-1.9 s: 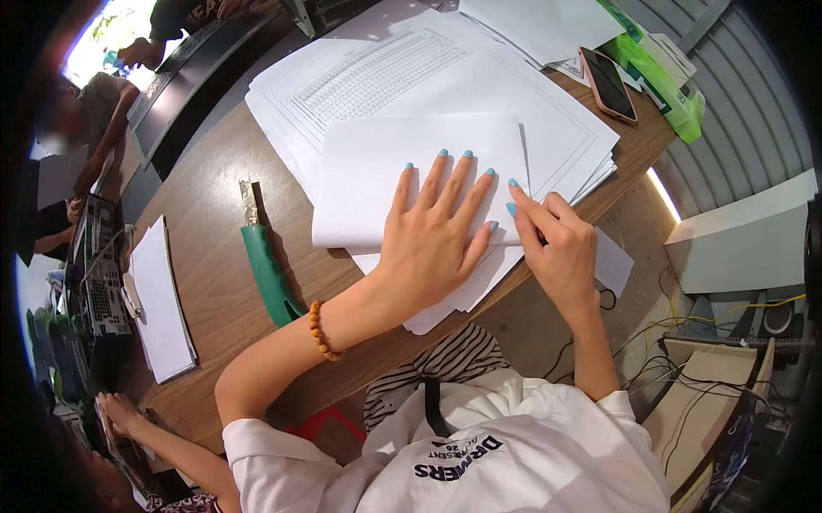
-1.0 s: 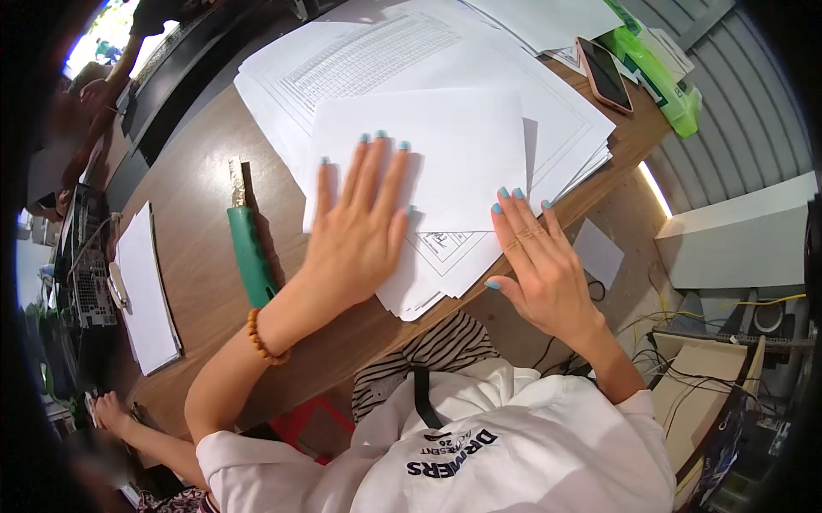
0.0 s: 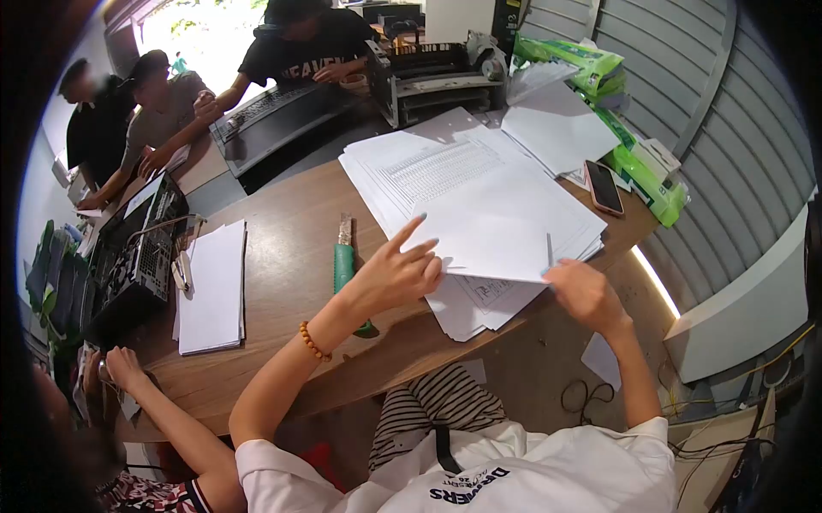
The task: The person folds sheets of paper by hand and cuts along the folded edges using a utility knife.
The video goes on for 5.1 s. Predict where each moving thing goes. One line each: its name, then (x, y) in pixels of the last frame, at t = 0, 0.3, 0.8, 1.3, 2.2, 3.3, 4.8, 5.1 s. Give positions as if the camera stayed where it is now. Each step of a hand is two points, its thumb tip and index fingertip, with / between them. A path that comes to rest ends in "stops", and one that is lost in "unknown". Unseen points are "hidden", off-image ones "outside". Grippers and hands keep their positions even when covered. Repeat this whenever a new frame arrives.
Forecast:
green utility knife: (344, 267) (344, 267) (347, 270) (363, 253) (411, 338) (431, 308) (397, 242) (367, 209)
folded white paper: (488, 244) (392, 140) (256, 204) (276, 211) (331, 260) hidden (317, 261) (317, 261)
left hand: (430, 272)/(432, 253) (317, 179)/(278, 145) (219, 215)/(226, 217) (243, 222)/(251, 228) (337, 251)/(322, 223) unknown
right hand: (556, 284)/(550, 271) (550, 198)/(537, 195) (346, 313)/(344, 282) (377, 282)/(372, 241) (435, 362)/(421, 328) (457, 322)/(439, 295) (408, 255)/(395, 232) (374, 218)/(362, 199)

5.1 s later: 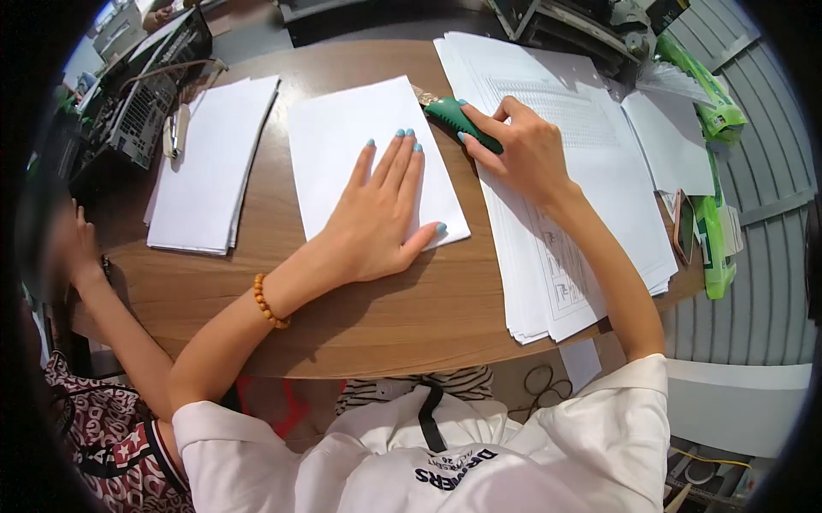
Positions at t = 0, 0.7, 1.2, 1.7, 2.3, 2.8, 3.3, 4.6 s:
green utility knife: (457, 119) (553, 114) (600, 165) (620, 193) (526, 352) (510, 346) (506, 347) (490, 332)
folded white paper: (370, 164) (375, 176) (369, 184) (327, 148) (351, 210) stops
left hand: (432, 221)/(411, 152) (386, 200)/(458, 151) (381, 202)/(415, 160) (389, 169)/(373, 160) (417, 218)/(418, 163) unknown
right hand: (472, 138)/(466, 107) (571, 151)/(575, 117) (612, 207)/(620, 170) (624, 237)/(635, 200) (547, 381)/(556, 351) (531, 376)/(537, 348) (528, 378)/(534, 352) (507, 366)/(515, 335)

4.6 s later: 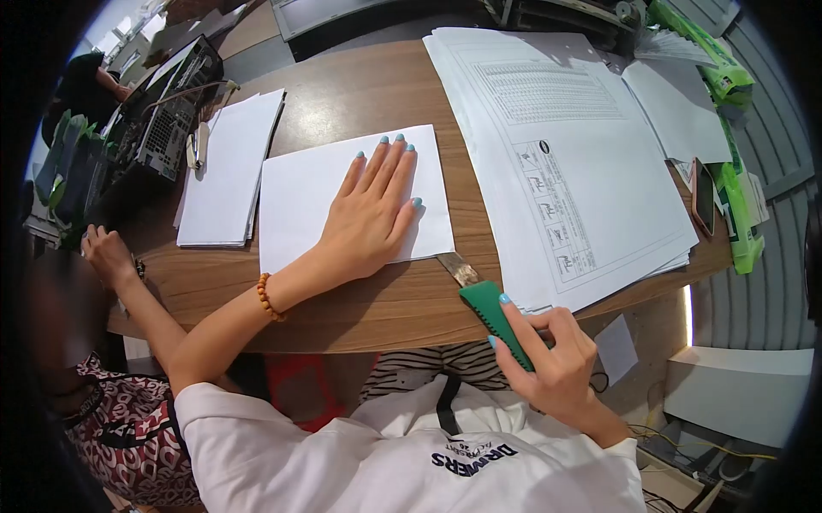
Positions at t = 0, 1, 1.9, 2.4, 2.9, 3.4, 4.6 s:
green utility knife: (487, 305) (494, 249) (507, 319) (508, 320) (509, 314) (509, 307) (503, 105)
right hand: (509, 342)/(511, 307) (520, 282)/(515, 244) (535, 352)/(528, 313) (536, 353)/(530, 315) unknown

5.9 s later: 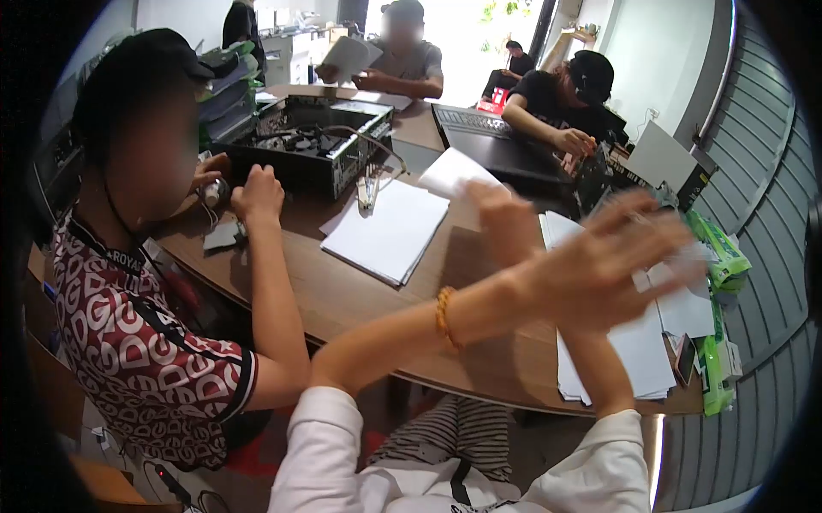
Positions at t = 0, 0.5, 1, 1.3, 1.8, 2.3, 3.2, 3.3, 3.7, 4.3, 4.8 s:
green utility knife: hidden (578, 265) (578, 265) (594, 277) (652, 282) (683, 321) (648, 334) stops
folded white paper: (456, 177) (395, 219) stops
large printed paper sheet: (616, 333) (616, 333) (616, 333) (616, 333) (616, 333) (611, 327) (582, 336) (569, 346) (564, 338) (544, 325) (541, 325)
left hand: (645, 289)/(684, 263) (650, 372)/(678, 347) (617, 262)/(644, 244) (610, 239)/(628, 225) (600, 369)/(605, 304) (589, 351)/(601, 331) (483, 322)/(489, 320) (466, 312)/(466, 312) (468, 310)/(458, 312) (511, 368)/(525, 339) (510, 366)/(522, 337)
right hand: (475, 226)/(461, 207) (377, 257)/(367, 245) (444, 261)/(444, 236) (570, 303)/(587, 277) (640, 302)/(650, 291) (677, 339)/(687, 329) (651, 349)/(660, 337) (654, 345)/(662, 332) (572, 411)/(578, 372) (544, 396)/(554, 353) (540, 395)/(550, 352)

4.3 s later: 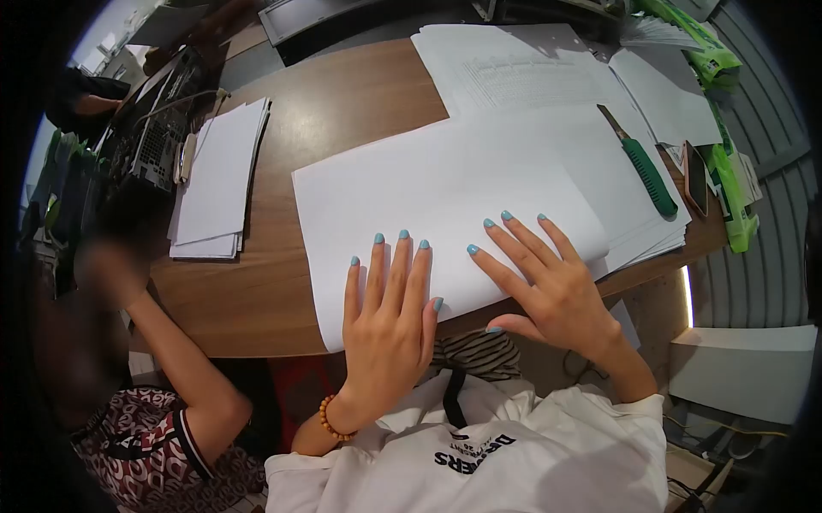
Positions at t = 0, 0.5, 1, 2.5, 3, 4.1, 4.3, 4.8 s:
green utility knife: (638, 159) (638, 159) (638, 159) (638, 159) (634, 146) (533, 276) stops
large printed paper sheet: (443, 218) (441, 215) (440, 216) (454, 220) (332, 224) (352, 169) stops
left hand: (418, 302)/(422, 250) (418, 297)/(419, 245) (420, 298)/(418, 245) (374, 327)/(359, 275) (317, 340)/(299, 300) (408, 151)/(384, 112) (410, 149)/(374, 107) (421, 196)/(375, 140)
right hand: (485, 328)/(482, 252) (482, 321)/(477, 249) (488, 317)/(477, 248) (597, 282)/(565, 263) (643, 175)/(652, 145) (562, 305)/(563, 272) stops

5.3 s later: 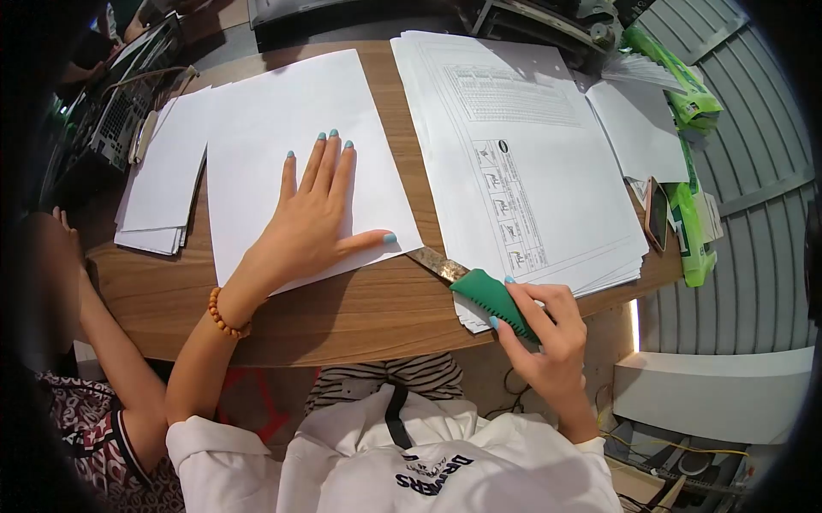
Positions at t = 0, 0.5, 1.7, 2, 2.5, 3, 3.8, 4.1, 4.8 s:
green utility knife: (473, 269) (464, 236) (402, 60) (400, 60) (416, 67) stops
large printed paper sheet: (306, 167) (306, 167) (306, 167) (306, 167) (302, 154) (348, 123) (321, 173) (321, 182) (324, 192)
left hand: (379, 235)/(343, 151) (379, 235)/(340, 150) (386, 237)/(342, 153) (386, 238)/(344, 153) (385, 240)/(346, 153) (237, 102)/(207, 83) (240, 141)/(243, 65) (327, 278)/(388, 172) (323, 261)/(361, 229)

